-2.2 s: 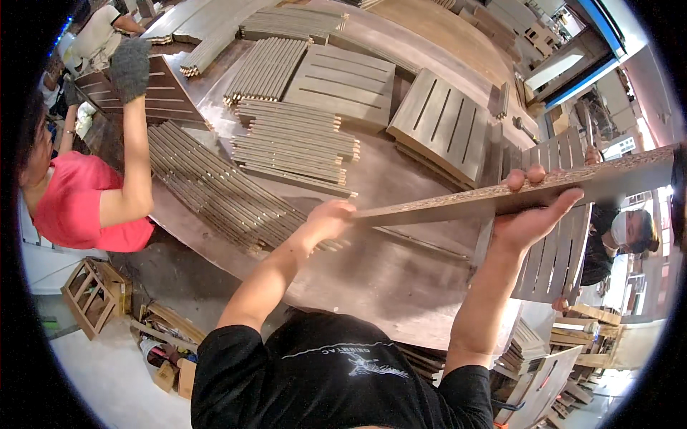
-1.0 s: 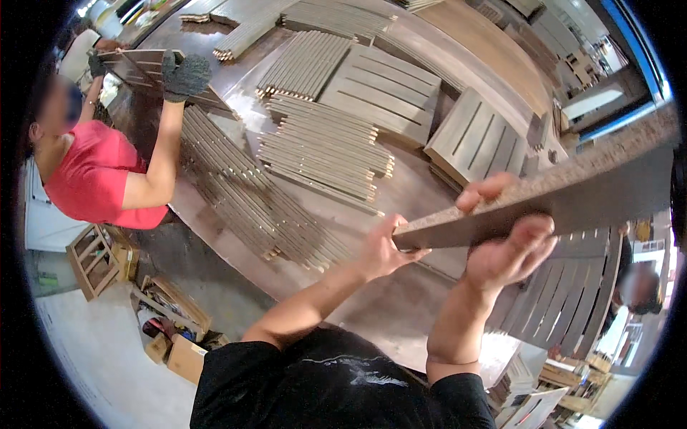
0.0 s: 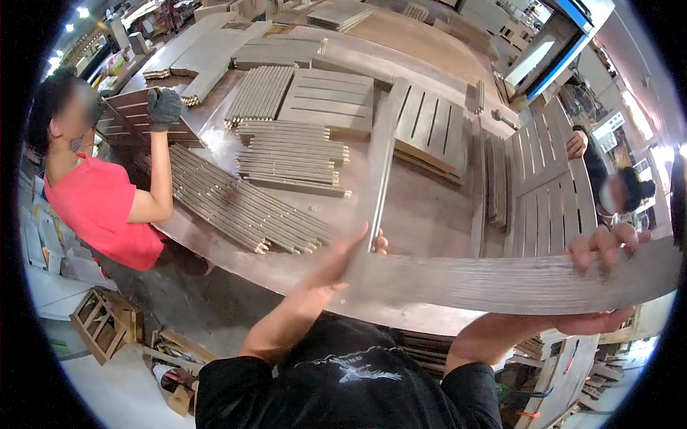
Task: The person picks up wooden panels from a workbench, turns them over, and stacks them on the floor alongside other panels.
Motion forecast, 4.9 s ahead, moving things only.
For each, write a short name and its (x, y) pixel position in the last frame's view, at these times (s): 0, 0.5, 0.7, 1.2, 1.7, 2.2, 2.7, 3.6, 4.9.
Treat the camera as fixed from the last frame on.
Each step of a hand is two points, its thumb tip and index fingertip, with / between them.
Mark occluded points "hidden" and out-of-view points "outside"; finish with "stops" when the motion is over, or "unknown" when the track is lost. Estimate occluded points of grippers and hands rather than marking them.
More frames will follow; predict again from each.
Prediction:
L-shaped wooden door frame: (376, 204) (422, 194) (427, 191) (356, 216) (364, 210) (392, 227) (378, 229) (387, 233) (392, 223)
slotted wooden panel: (432, 127) (432, 127) (432, 127) (432, 127) (432, 127) (425, 124) (459, 147) (464, 271) (469, 269)
left hand: (362, 226)/(380, 235) (425, 241)/(430, 239) (428, 245)/(426, 237) (385, 246)/(379, 232) (381, 231)/(373, 216) (391, 243)/(382, 234) (380, 244)/(373, 226) (380, 256)/(383, 240) (402, 245)/(400, 226)
right hand: (625, 320)/(647, 231) (574, 337)/(581, 323) (565, 337)/(572, 324) (506, 322)/(498, 317) (455, 205)/(465, 191) (437, 174)/(449, 167) (478, 184)/(477, 186) (484, 290)/(499, 278) (508, 303)/(499, 298)

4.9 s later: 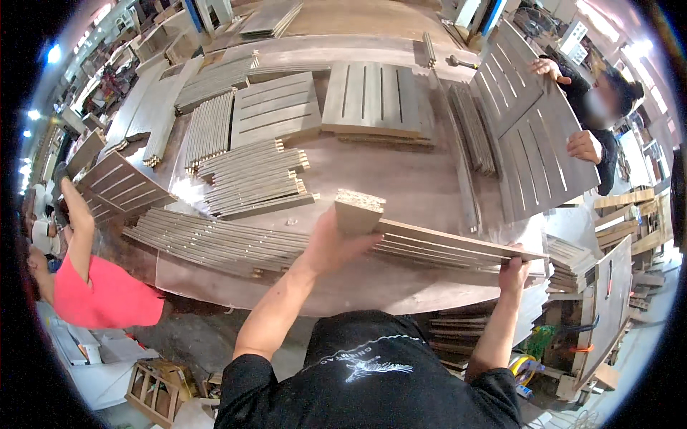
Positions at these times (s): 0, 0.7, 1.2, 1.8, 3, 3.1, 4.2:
L-shaped wooden door frame: (356, 218) (350, 217) (319, 201) (374, 246) (181, 333) (180, 334) (193, 279)
slotted wooden panel: (445, 249) (453, 246) (408, 241) (455, 258) (285, 326) (287, 327) (334, 277)
short wooden rail with tenons: (266, 207) (266, 207) (266, 207) (266, 207) (273, 205) (273, 206) (478, 258)
left hand: (373, 237)/(367, 218) (384, 232)/(360, 188) (342, 207)/(321, 187) (408, 251)/(376, 226) (193, 323)/(178, 307) (192, 325)/(178, 308) (203, 271)/(198, 260)
right hand: (516, 259)/(507, 254) (532, 263)/(509, 244) (504, 244)/(475, 230) (512, 256)/(497, 247) (320, 205)/(326, 192) (321, 205)/(327, 193) (527, 230)/(504, 221)

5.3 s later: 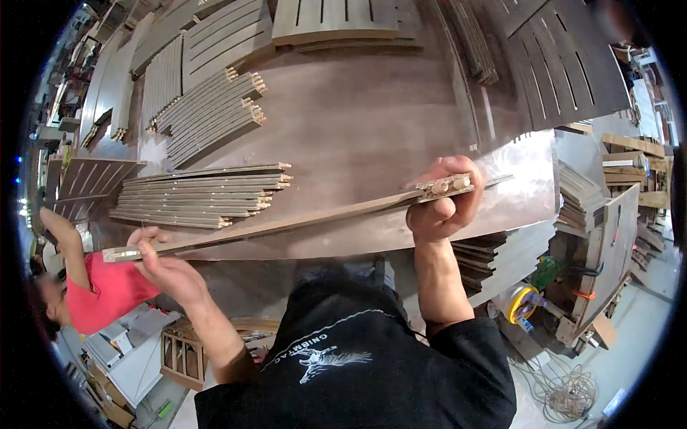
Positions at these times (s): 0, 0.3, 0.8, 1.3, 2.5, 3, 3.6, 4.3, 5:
L-shaped wooden door frame: (134, 254) (134, 250) (153, 238) (140, 270) (149, 269) (146, 269) (166, 256) (167, 233) (164, 242)
slotted wooden panel: (290, 226) (289, 219) (281, 196) (273, 231) (287, 243) (290, 224) (322, 208) (308, 194) (379, 252)
short wooden rail with tenons: (440, 190) (445, 229) (401, 186) (388, 228) (412, 219) (389, 193) (422, 178) (396, 170) (504, 235)
slotted wooden panel: (335, 15) (335, 15) (335, 15) (335, 15) (361, 43) (544, 170) (542, 208) (539, 191) (526, 189)
left hand: (139, 244)/(144, 230) (142, 241)/(141, 227) (139, 229)/(136, 214) (137, 266)/(132, 248) (152, 267)/(142, 249) (152, 263)/(145, 243) (168, 247)/(161, 225) (160, 231)/(155, 208) (163, 240)/(158, 220)
right hand: (436, 209)/(448, 160) (437, 213)/(439, 160) (400, 203)/(401, 191) (396, 212)/(394, 204) (400, 49)/(399, 54) (589, 173)/(601, 167) (569, 203)/(594, 199) (618, 175)/(606, 155) (613, 169)/(584, 171)

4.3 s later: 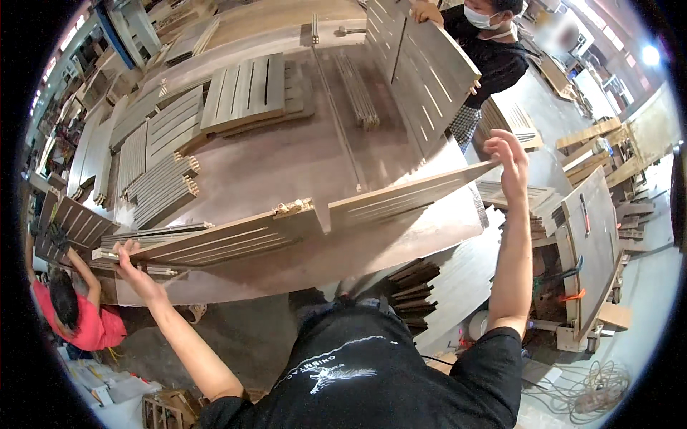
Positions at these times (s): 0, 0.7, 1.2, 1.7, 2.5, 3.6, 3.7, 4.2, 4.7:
L-shaped wooden door frame: (123, 257) (121, 261) (115, 255) (128, 269) (159, 260) (160, 221) (160, 224) (174, 251) (185, 250)
slotted wooden panel: (220, 242) (215, 248) (213, 238) (216, 250) (246, 254) (209, 204) (210, 206) (233, 243) (268, 233)
short wooden rail with tenons: (301, 223) (297, 228) (290, 216) (285, 233) (362, 218) hidden hidden hidden hidden
slotted wooden panel: (403, 199) (392, 202) (381, 192) (395, 205) (441, 196) hidden hidden (403, 192) (478, 158)
left hand: (118, 251)/(119, 242) (119, 256)/(119, 248) (112, 249)/(121, 239) (118, 261)/(140, 262) (148, 251)/(171, 253) (139, 232)/(167, 209) (141, 229)/(167, 209) (157, 259)/(185, 242) (178, 250)/(206, 243)
right hand: (498, 145)/(485, 135) (500, 144)/(466, 164) (505, 140)/(457, 141) (504, 159)/(474, 150) (544, 172)/(535, 155) (261, 207)/(274, 184) (261, 206)/(273, 183) (264, 244)/(256, 212) (293, 231)/(275, 185)

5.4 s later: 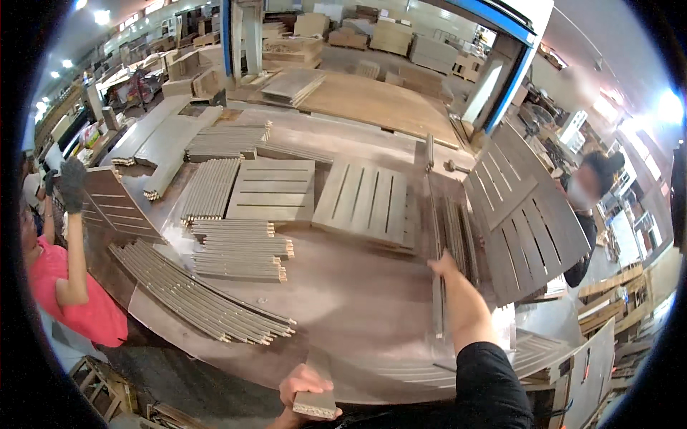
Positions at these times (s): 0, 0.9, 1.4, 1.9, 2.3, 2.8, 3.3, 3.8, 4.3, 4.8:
L-shaped wooden door frame: (317, 386) (311, 362) (276, 345) (288, 357) (292, 362) (289, 368) (289, 369) (287, 364) (351, 389) (328, 379)
slotted wooden panel: (408, 373) (408, 377) (381, 376) (380, 375) (380, 376) (381, 383) (378, 384) (419, 398) (417, 379) (409, 375)
short wooden rail with tenons: hidden (481, 376) (465, 378) (455, 382) (461, 382) (459, 389) (452, 395) (481, 386) (467, 369) (465, 367)
slotted wooden panel: (528, 356) (522, 374) (517, 378) (504, 381) (505, 383) (500, 392) (494, 396) (511, 381) (524, 356) (518, 359)
long wooden board: (437, 252) (655, 237) (537, 324) (433, 353) (428, 352) (421, 352) (418, 357) (472, 366) (480, 337) (468, 336)
left hand: (346, 406)/(318, 389) (340, 355)/(311, 338) (296, 338)/(272, 317) (250, 306)/(267, 316) (251, 312)/(266, 324) (253, 320)/(263, 329) (251, 324)/(261, 332) (261, 325)/(264, 293) (446, 364)/(448, 341) (445, 363)/(447, 335)
right hand: (428, 261)/(446, 248) (653, 201)/(625, 171) unknown

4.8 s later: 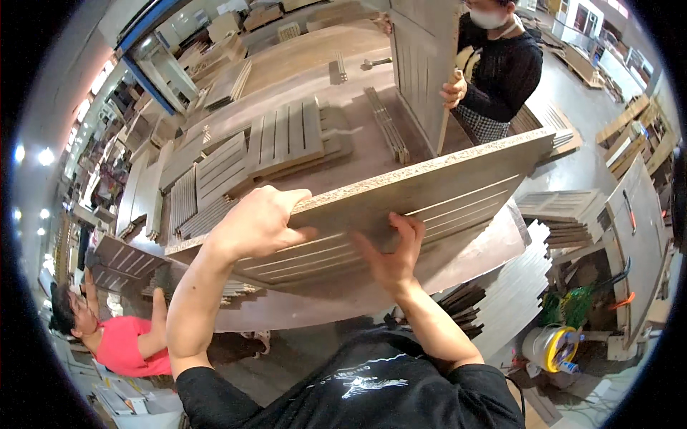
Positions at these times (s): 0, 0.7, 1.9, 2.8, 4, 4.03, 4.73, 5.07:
L-shaped wooden door frame: (193, 263) (199, 256) (221, 274) (359, 292) (324, 266) (321, 266) (289, 292) (238, 315)
slotted wooden panel: (295, 260) (298, 256) (311, 263) (333, 269) (313, 230) (315, 230) (286, 268) (194, 297)
short wooden rail with tenons: (376, 238) (377, 232) (382, 242) (312, 239) (292, 190) (293, 189) (268, 245) hidden
slotted wooden panel: (456, 211) (472, 196) (460, 214) (212, 118) (261, 116) (267, 112) (231, 139) (116, 239)
long wooden board: (360, 202) (351, 198) (388, 195) (129, 247) (185, 212) (187, 213) (168, 248) hidden
left hand: (313, 233)/(307, 205) (317, 222)/(303, 195) (403, 223)/(400, 196) (158, 253)/(156, 225) (186, 221)/(202, 209) (191, 218)/(207, 208) (157, 261)/(161, 253) (111, 309)/(113, 295)
right hand: (363, 235)/(388, 212) (317, 146)/(341, 102) (432, 261)/(443, 252) (453, 150)/(451, 117) (410, 134)/(409, 154) (413, 138)/(411, 156) (413, 201)/(397, 191) (302, 209)/(303, 211)

